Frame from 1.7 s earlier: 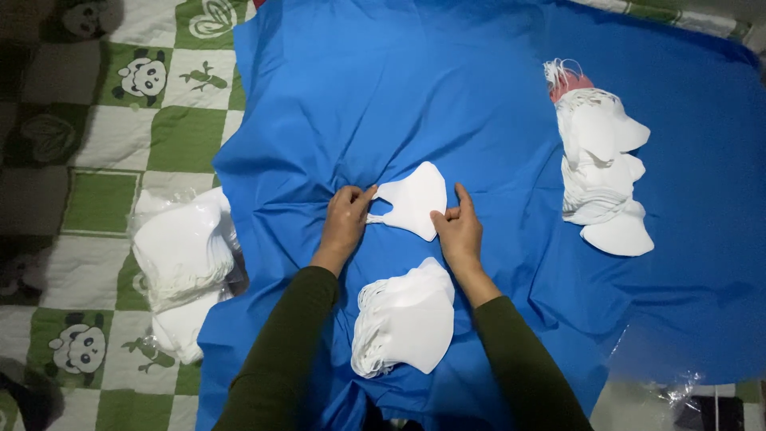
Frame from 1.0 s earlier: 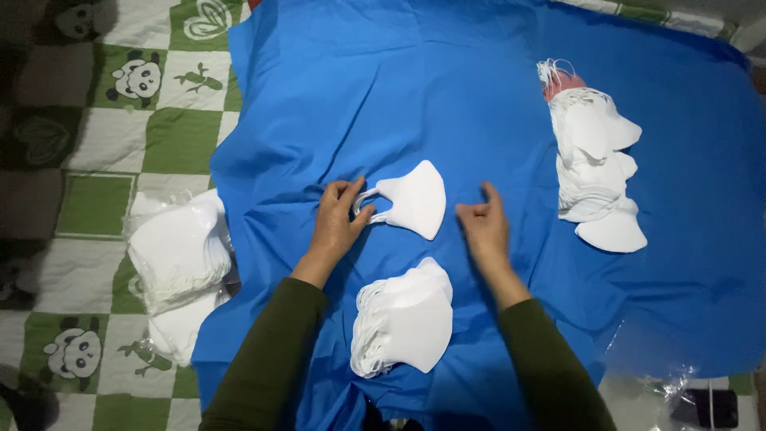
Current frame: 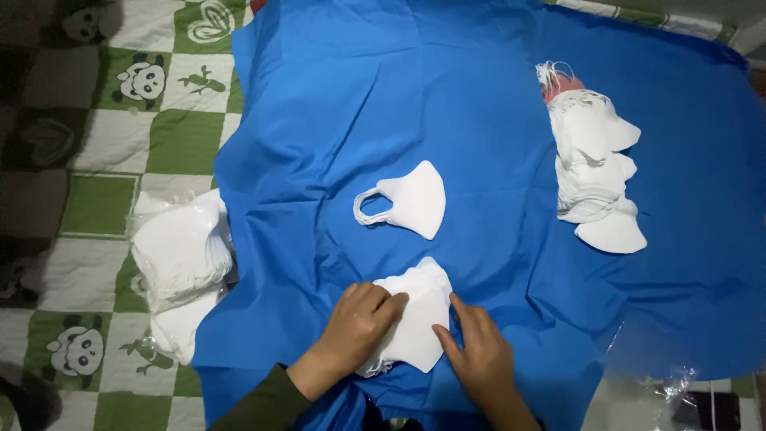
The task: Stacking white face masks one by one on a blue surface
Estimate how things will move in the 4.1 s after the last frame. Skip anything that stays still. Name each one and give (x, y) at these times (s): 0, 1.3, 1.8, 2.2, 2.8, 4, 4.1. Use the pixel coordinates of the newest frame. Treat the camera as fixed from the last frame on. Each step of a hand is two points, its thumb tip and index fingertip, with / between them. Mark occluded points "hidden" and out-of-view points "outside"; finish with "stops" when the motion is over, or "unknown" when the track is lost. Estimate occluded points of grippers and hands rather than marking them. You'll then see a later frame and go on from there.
white face mask: (416, 329) (426, 227) (414, 200) stops
white face mask: hidden (415, 331) (415, 331) (415, 331) (415, 331) (413, 297) (413, 291)
left hand: (396, 305)/(403, 296) (370, 216)/(373, 195) (364, 195)/(373, 176) (358, 206)/(377, 189) (367, 204)/(373, 183) (390, 298)/(376, 293) (389, 294)/(376, 289)
right hand: (435, 329)/(452, 298) (462, 234)/(471, 206) (441, 205)/(439, 186) (440, 206)/(435, 190) (441, 207)/(436, 191) (443, 284)/(437, 271) (440, 288)/(437, 270)

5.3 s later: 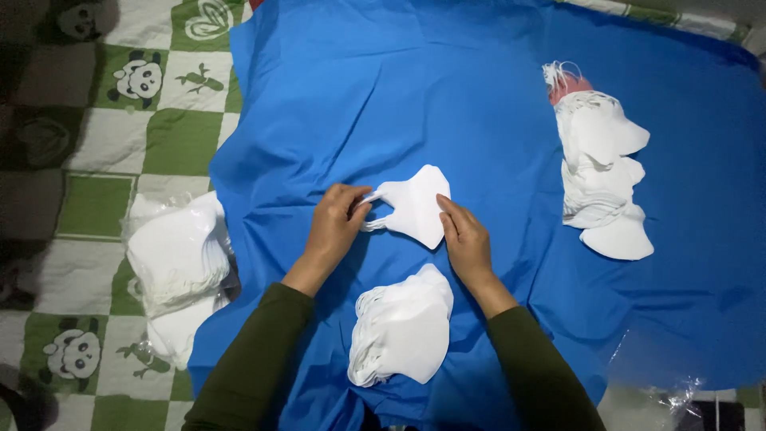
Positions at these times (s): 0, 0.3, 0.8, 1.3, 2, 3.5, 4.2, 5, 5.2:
white face mask: (414, 341) (414, 341) (414, 341) (414, 341) (414, 341) (409, 330) (422, 295) (417, 205) (414, 208)
left hand: (368, 207)/(370, 188) (367, 209)/(370, 191) (367, 210)/(373, 195) (384, 258)/(386, 234) (402, 325)/(387, 314) (393, 321)/(392, 316) (394, 304)/(392, 304) (373, 203)/(374, 187) (370, 210)/(379, 192)
right hand: (443, 215)/(438, 197) (444, 215)/(438, 198) (439, 220)/(432, 204) (459, 244)/(451, 228) (450, 279)/(442, 267) (439, 312)/(443, 308) (446, 317)/(441, 295) (446, 226)/(450, 196) (441, 227)/(444, 200)

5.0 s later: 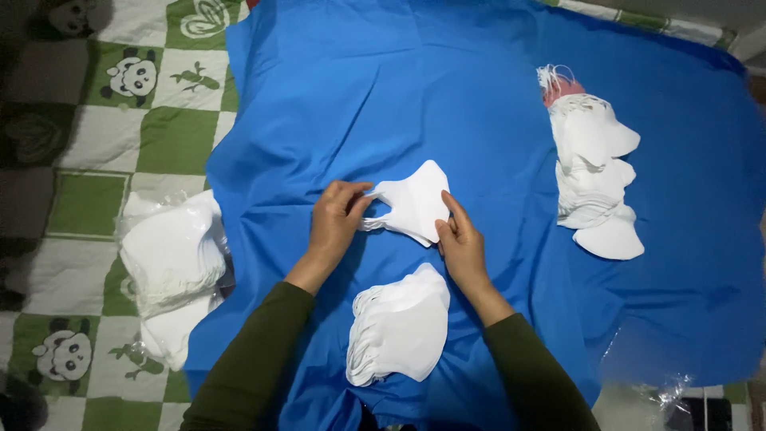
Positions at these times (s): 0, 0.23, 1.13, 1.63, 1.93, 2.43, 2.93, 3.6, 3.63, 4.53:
white face mask: (413, 339) (413, 339) (413, 339) (413, 339) (412, 336) (421, 303) (429, 254) (414, 207) stops
left hand: (371, 200)/(372, 184) (368, 207)/(377, 189) (368, 216)/(361, 179) (410, 323)/(406, 302) (413, 329)/(409, 308) (402, 297)/(401, 291) (381, 249)/(385, 231) (368, 203)/(370, 188) stops
right hand: (443, 223)/(447, 193) (439, 224)/(442, 197) (453, 269)/(455, 244) (439, 315)/(446, 302) (440, 317)/(441, 317) (447, 313)/(453, 278) (464, 264)/(461, 244) (445, 217)/(442, 198) (444, 217)/(442, 198) (440, 226)/(428, 207)

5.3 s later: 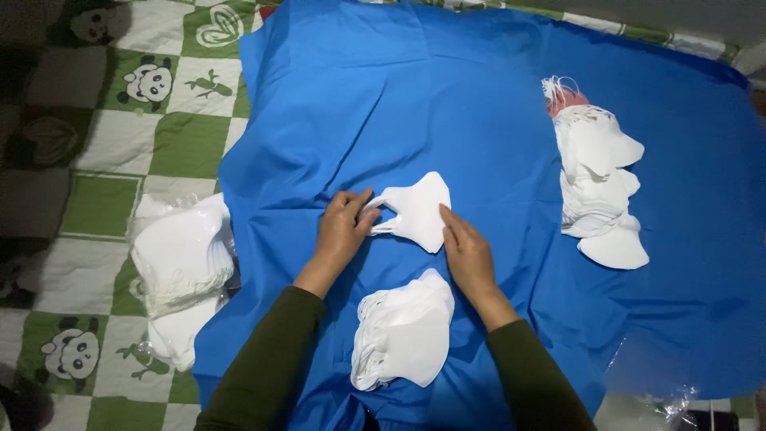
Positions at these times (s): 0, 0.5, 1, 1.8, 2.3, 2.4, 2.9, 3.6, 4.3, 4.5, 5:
white face mask: (415, 346) (415, 346) (415, 346) (413, 344) (423, 313) (423, 304) (431, 212) (421, 210) stops
left hand: (376, 214)/(370, 192) (415, 340)/(409, 316) (408, 318)/(400, 317) (408, 321)/(403, 317) (409, 309)/(405, 301) (407, 299)/(404, 294) (377, 210)/(375, 186) (370, 215)/(378, 193) (367, 214)/(380, 198) (367, 214)/(378, 195) (409, 352)/(406, 320)
right hand: (447, 230)/(442, 206) (471, 284)/(464, 270) (439, 316)/(448, 319) (430, 329)/(453, 339) (452, 313)/(453, 290) (448, 310)/(448, 280) (460, 219)/(455, 202) (449, 220)/(443, 203) (445, 227)/(432, 210) (445, 226)/(432, 209) (475, 284)/(465, 267)

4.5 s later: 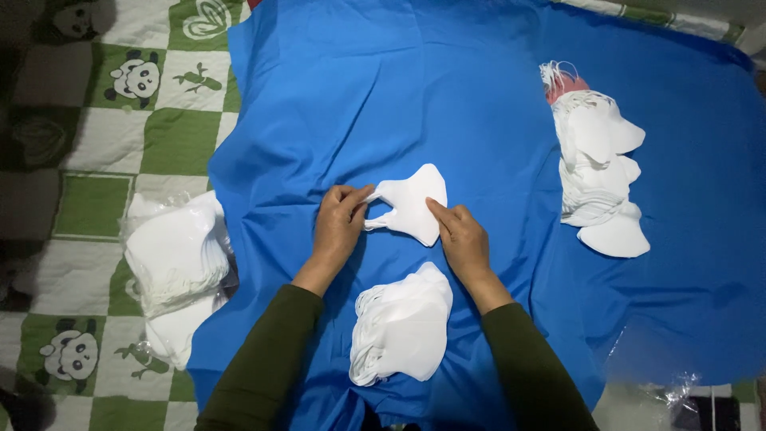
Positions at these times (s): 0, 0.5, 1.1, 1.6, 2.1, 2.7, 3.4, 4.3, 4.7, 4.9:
white face mask: (413, 340) (413, 340) (412, 337) (433, 268) (419, 202) (414, 202) stops
left hand: (362, 208)/(372, 189) (406, 346)/(403, 314) (393, 318)/(390, 314) (387, 283)/(387, 253) (370, 200)/(371, 184) (369, 205)/(373, 188) (365, 205)/(375, 191) (386, 329)/(381, 324) (390, 328)/(384, 324) (386, 322)/(379, 330)
right hand: (441, 218)/(427, 202) (472, 277)/(461, 259) (447, 312)/(439, 293) (467, 277)/(467, 255) (449, 216)/(458, 188) (441, 216)/(439, 196) (438, 219)/(433, 201) (448, 315)/(441, 296) (439, 326)/(434, 308) (438, 330)/(431, 313)

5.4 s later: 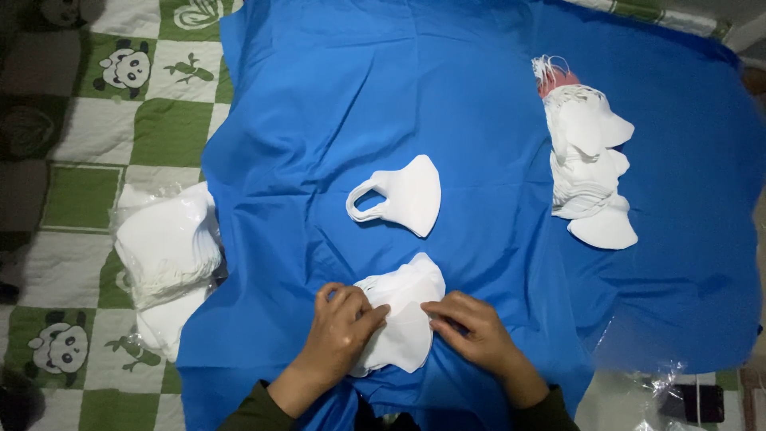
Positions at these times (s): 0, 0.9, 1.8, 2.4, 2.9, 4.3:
white face mask: (402, 332) (439, 222) (408, 195) stops
left hand: (379, 314)/(386, 307) (375, 216)/(373, 197) (362, 194)/(364, 176) (364, 195)/(370, 180) (367, 200)/(359, 171) (397, 320)/(395, 314)
right hand: (432, 323)/(422, 307) (467, 243)/(485, 201) (434, 209)/(435, 186) (431, 213)/(429, 192) (453, 218)/(454, 194) (420, 325)/(421, 322)

